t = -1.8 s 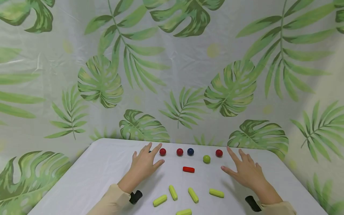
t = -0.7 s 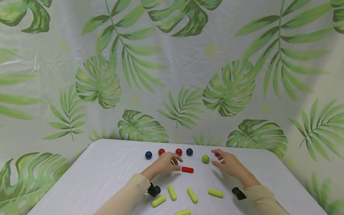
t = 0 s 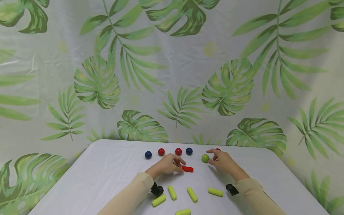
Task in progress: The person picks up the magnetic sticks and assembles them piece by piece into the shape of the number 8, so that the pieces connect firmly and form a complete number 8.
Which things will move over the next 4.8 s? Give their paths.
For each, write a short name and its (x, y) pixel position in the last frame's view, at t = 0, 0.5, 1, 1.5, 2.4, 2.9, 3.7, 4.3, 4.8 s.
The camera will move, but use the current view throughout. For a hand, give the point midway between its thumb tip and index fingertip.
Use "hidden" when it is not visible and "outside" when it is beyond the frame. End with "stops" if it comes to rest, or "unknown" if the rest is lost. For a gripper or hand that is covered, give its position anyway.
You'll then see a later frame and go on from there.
green magnetic ball: (205, 158) (205, 158) (205, 158) (205, 160) (204, 165) (201, 167) stops
right hand: (209, 156) (207, 157) (206, 158) (206, 160) (205, 165) (202, 167) (202, 167) (202, 167) (198, 167)

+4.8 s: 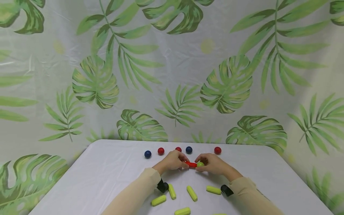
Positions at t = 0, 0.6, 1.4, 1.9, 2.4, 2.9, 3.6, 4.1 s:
left hand: (191, 165) (191, 165) (185, 158) (183, 149) (182, 148) (181, 149) stops

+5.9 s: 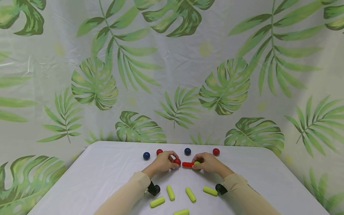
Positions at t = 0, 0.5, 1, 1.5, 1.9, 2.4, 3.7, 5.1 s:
left hand: (180, 162) (180, 163) (181, 163) (181, 163) (181, 163) (181, 162) (176, 163) (175, 188)
right hand: (194, 165) (194, 165) (194, 165) (194, 165) (193, 164) (192, 163) (186, 162) (181, 162)

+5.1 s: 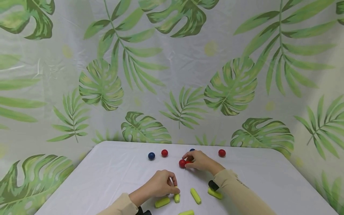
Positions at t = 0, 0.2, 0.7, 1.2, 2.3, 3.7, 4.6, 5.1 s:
yellow-green magnetic stick: (177, 195) (177, 194) (176, 194) (176, 194) (177, 190) (180, 173) stops
left hand: (180, 188) (181, 188) (181, 189) (180, 193) (180, 190) (183, 171) stops

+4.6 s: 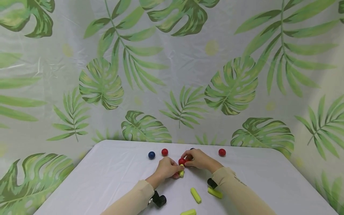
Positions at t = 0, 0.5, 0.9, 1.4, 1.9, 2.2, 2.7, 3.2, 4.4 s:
left hand: (184, 169) (184, 169) (182, 168) (177, 163) (170, 153) (168, 148) (168, 148) (168, 150) (170, 152)

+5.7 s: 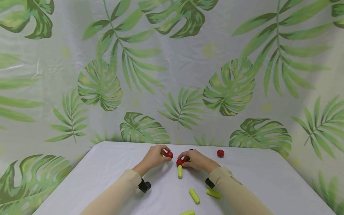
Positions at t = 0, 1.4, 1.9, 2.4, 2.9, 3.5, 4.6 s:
red magnetic ball: (169, 155) (178, 180) stops
left hand: (173, 156) (181, 180) (182, 179) stops
right hand: (182, 162) (182, 161) (182, 161) (182, 162) (182, 161) (185, 160) (201, 165)

